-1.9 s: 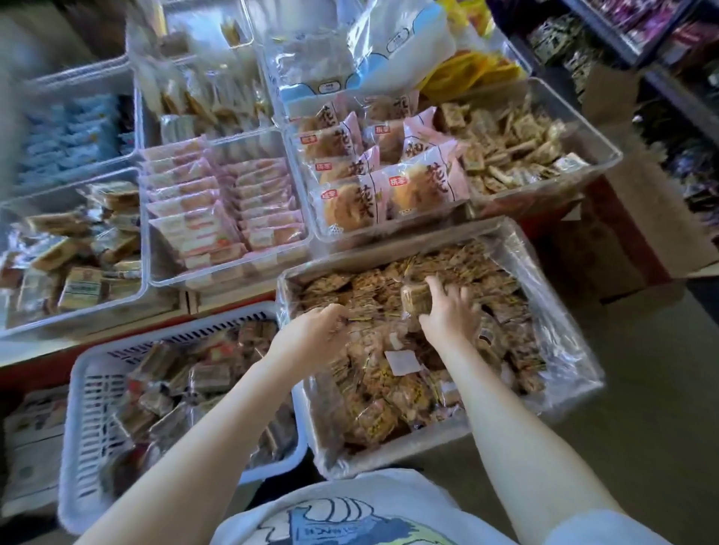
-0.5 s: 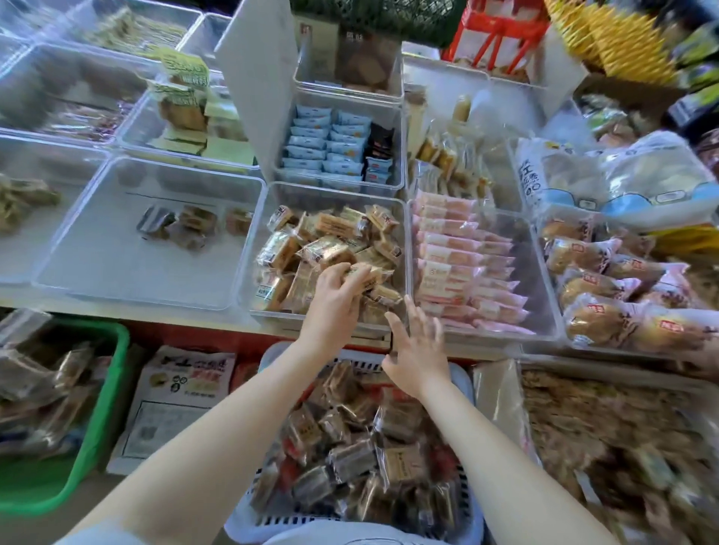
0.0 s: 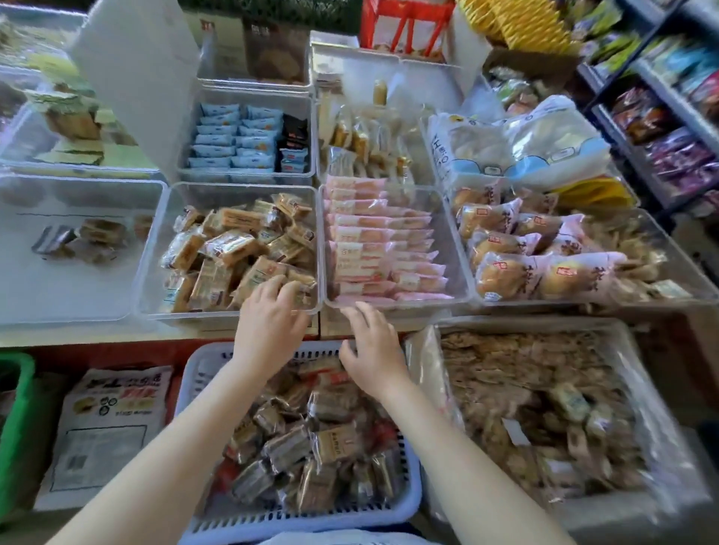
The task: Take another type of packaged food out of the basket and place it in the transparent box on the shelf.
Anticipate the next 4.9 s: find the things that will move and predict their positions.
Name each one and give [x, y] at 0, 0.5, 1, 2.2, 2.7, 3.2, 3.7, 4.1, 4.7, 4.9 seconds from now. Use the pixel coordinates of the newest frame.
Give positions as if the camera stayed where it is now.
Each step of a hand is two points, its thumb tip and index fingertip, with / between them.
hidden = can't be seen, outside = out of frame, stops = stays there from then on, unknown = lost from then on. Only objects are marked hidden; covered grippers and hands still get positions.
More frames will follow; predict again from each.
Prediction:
yellow cake packet: [601, 421] [600, 425] [602, 434] [218, 216] [247, 226] [273, 235] stops
yellow cake packet with green label: [570, 401] [570, 401] [570, 401] [570, 401] [570, 401] [570, 401] [542, 421] [543, 407] [377, 347] [293, 307]
left hand: [301, 309]/[297, 286] [525, 399]/[520, 399] [547, 408]/[545, 405] [233, 237]/[224, 221] [287, 248]/[282, 221] [393, 345]/[392, 338] [523, 404]/[515, 398] [534, 396]/[525, 383] [380, 341]/[356, 341] [290, 300]/[272, 311]
right hand: [346, 339]/[344, 307] [578, 447]/[586, 436] [599, 442]/[616, 435] [288, 293]/[303, 266] [290, 295]/[304, 267] [439, 365]/[435, 370] [552, 424]/[570, 424] [548, 419]/[576, 415] [398, 362]/[408, 317] [333, 326]/[338, 282]

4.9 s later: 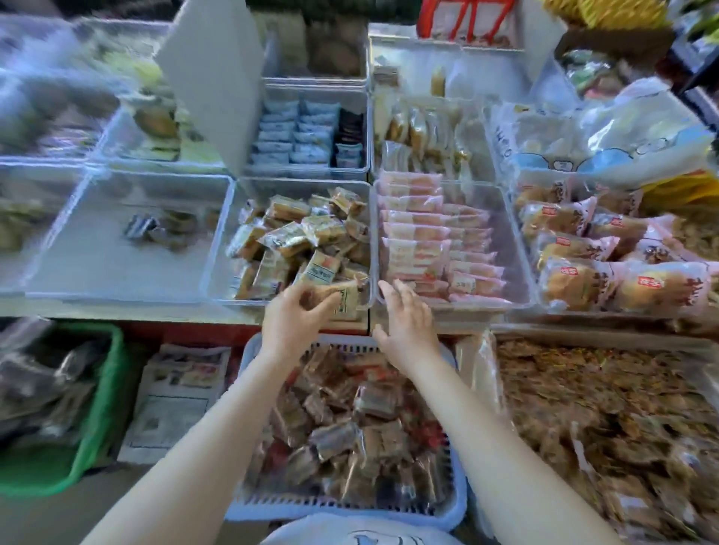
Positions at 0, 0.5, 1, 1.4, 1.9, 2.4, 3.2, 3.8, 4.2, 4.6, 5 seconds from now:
yellow cake packet with green label: [339, 300] [347, 286] stops
yellow cake packet: [680, 452] [680, 452] [680, 452] [676, 455] [662, 447] [506, 388] [341, 227] [345, 247] [346, 253] stops
brown cake in clear wrapper: hidden hidden hidden hidden hidden hidden hidden hidden [282, 353] [306, 360] [310, 369]
left hand: [337, 293]/[319, 303] [340, 277]/[338, 271] [436, 334]/[440, 326] [602, 428]/[597, 429] [595, 431]/[593, 427] [513, 407]/[507, 377] [280, 294]/[268, 250] [276, 291]/[268, 256] [264, 294]/[264, 279] [264, 370]/[267, 373] [272, 378]/[277, 375]
right hand: [377, 321]/[384, 278] [364, 326]/[370, 274] [467, 360]/[459, 362] [680, 474]/[703, 454] [657, 445]/[691, 446] [534, 410]/[539, 386] [337, 239]/[344, 218] [336, 251]/[340, 253] [332, 304]/[328, 309] [302, 380]/[302, 353] [315, 370]/[325, 339]

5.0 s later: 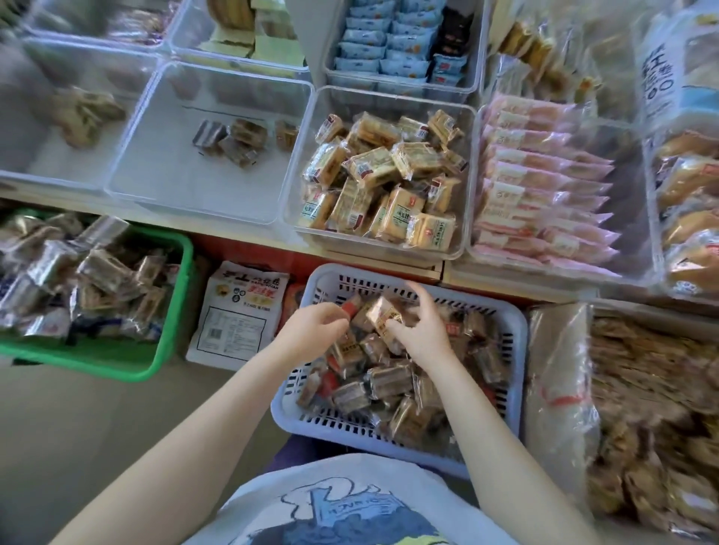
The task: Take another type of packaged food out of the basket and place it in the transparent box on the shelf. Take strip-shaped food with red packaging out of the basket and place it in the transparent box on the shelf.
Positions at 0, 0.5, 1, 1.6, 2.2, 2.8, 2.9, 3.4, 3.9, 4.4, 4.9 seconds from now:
brown cake in clear wrapper: [384, 315] [327, 282] [144, 177] [167, 192] [184, 203] stops
brown cake in clear wrapper: hidden hidden hidden hidden [385, 348] [347, 302] [334, 274] [277, 188] [274, 208] stops
brown cake in clear wrapper: hidden hidden hidden hidden hidden hidden hidden hidden [385, 325] [387, 316] [267, 216]
left hand: [345, 317]/[349, 315] [312, 271]/[312, 265] [112, 182]/[112, 167] [177, 213]/[187, 181] [280, 291]/[290, 293] [310, 293]/[314, 269] [302, 278]/[304, 264] [243, 196]/[237, 186] [310, 297]/[317, 297] [308, 307]/[316, 311] [254, 217]/[246, 200]
right hand: [389, 317]/[402, 286] [360, 267]/[350, 270] [233, 260]/[243, 204] [221, 259]/[240, 203] [367, 352]/[383, 342] [334, 306]/[348, 305] [318, 281]/[328, 278] [313, 279]/[304, 279] [380, 330]/[387, 324] [380, 327]/[406, 312] [274, 259]/[302, 217]

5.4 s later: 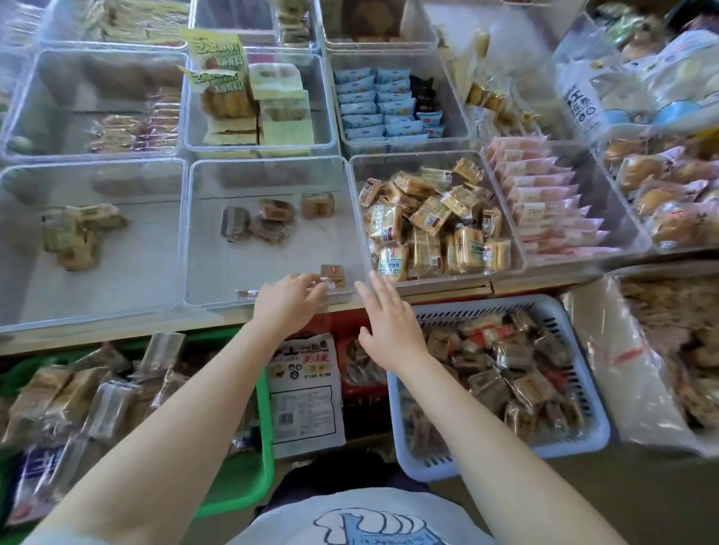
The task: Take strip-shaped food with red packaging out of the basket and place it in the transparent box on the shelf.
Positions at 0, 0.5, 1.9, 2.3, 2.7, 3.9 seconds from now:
brown cake in clear wrapper: [315, 283] [293, 289] stops
brown cake in clear wrapper: hidden [482, 345] [332, 283] [344, 282] stops
brown cake in clear wrapper: hidden hidden hidden hidden [441, 370] [333, 270]
left hand: [323, 283]/[320, 282] [431, 332]/[431, 334] [342, 282]/[340, 277] [396, 332]/[396, 334] [399, 359]/[400, 359] [337, 275]/[329, 262]
right hand: [366, 322]/[361, 278] [479, 344]/[495, 327] [403, 305]/[395, 279] [453, 342]/[450, 336] [441, 383]/[445, 357] [433, 334]/[428, 337]

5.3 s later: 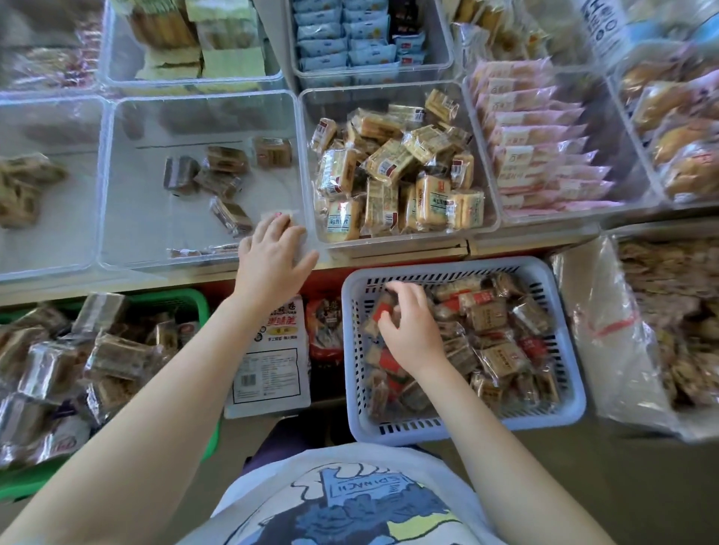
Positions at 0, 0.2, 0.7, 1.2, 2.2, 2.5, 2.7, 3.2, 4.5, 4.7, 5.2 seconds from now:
brown cake in clear wrapper: hidden hidden [442, 314] [366, 278] [276, 197] [288, 169] stops
brown cake in clear wrapper: hidden hidden hidden hidden hidden [440, 348] [442, 352] [422, 315] [232, 221] stops
brown cake in clear wrapper: [503, 360] [503, 360] [503, 360] [503, 360] [503, 360] [503, 360] [503, 360] [503, 360] [503, 360] [504, 356] [474, 332]
left hand: [310, 248]/[302, 228] [344, 272]/[341, 254] [376, 332]/[378, 330] [371, 284]/[360, 247] [335, 255]/[327, 215] [414, 318]/[414, 290] [420, 333]/[420, 315] [427, 309]/[416, 281] [336, 318]/[341, 316] [387, 346]/[386, 352] [424, 332]/[425, 332]
right hand: [386, 310]/[386, 284] [421, 336]/[424, 321] [439, 333]/[437, 307] [382, 295]/[381, 263] [399, 306]/[394, 298] [449, 341]/[457, 320] [475, 371]/[461, 333] [430, 331]/[433, 309] [397, 322]/[394, 295] [469, 366]/[488, 337] [465, 338]/[495, 311]

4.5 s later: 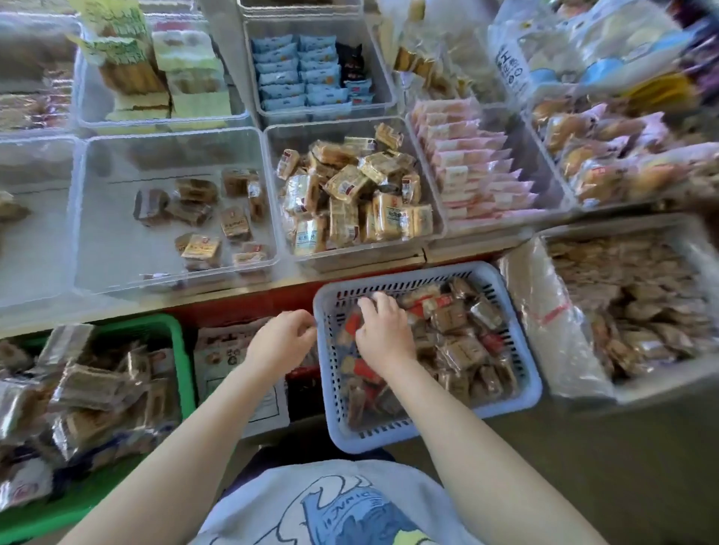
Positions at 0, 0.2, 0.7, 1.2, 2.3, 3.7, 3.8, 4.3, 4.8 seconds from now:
brown cake in clear wrapper: [463, 353] [468, 353] [438, 333] [243, 229] [238, 230] hidden hidden hidden hidden
brown cake in clear wrapper: [355, 402] [355, 402] [355, 402] [355, 402] [356, 402] [251, 235] stops
brown cake in clear wrapper: [449, 317] [449, 317] [449, 317] [449, 317] [449, 317] hidden hidden [451, 312] [372, 280]
left hand: [312, 324]/[317, 323] [361, 348]/[360, 355] [393, 331]/[394, 333] [249, 246]/[231, 226] [315, 365]/[320, 359] [365, 309]/[366, 313] [378, 311]/[377, 320] [390, 317]/[388, 323] [371, 291]/[361, 278]
right hand: [368, 324]/[364, 301] [437, 362]/[451, 334] [431, 336]/[454, 310] [294, 284]/[299, 226] [348, 389]/[360, 365] [429, 314]/[431, 308] [450, 322]/[459, 309] [438, 325]/[472, 306] [361, 299]/[392, 258]

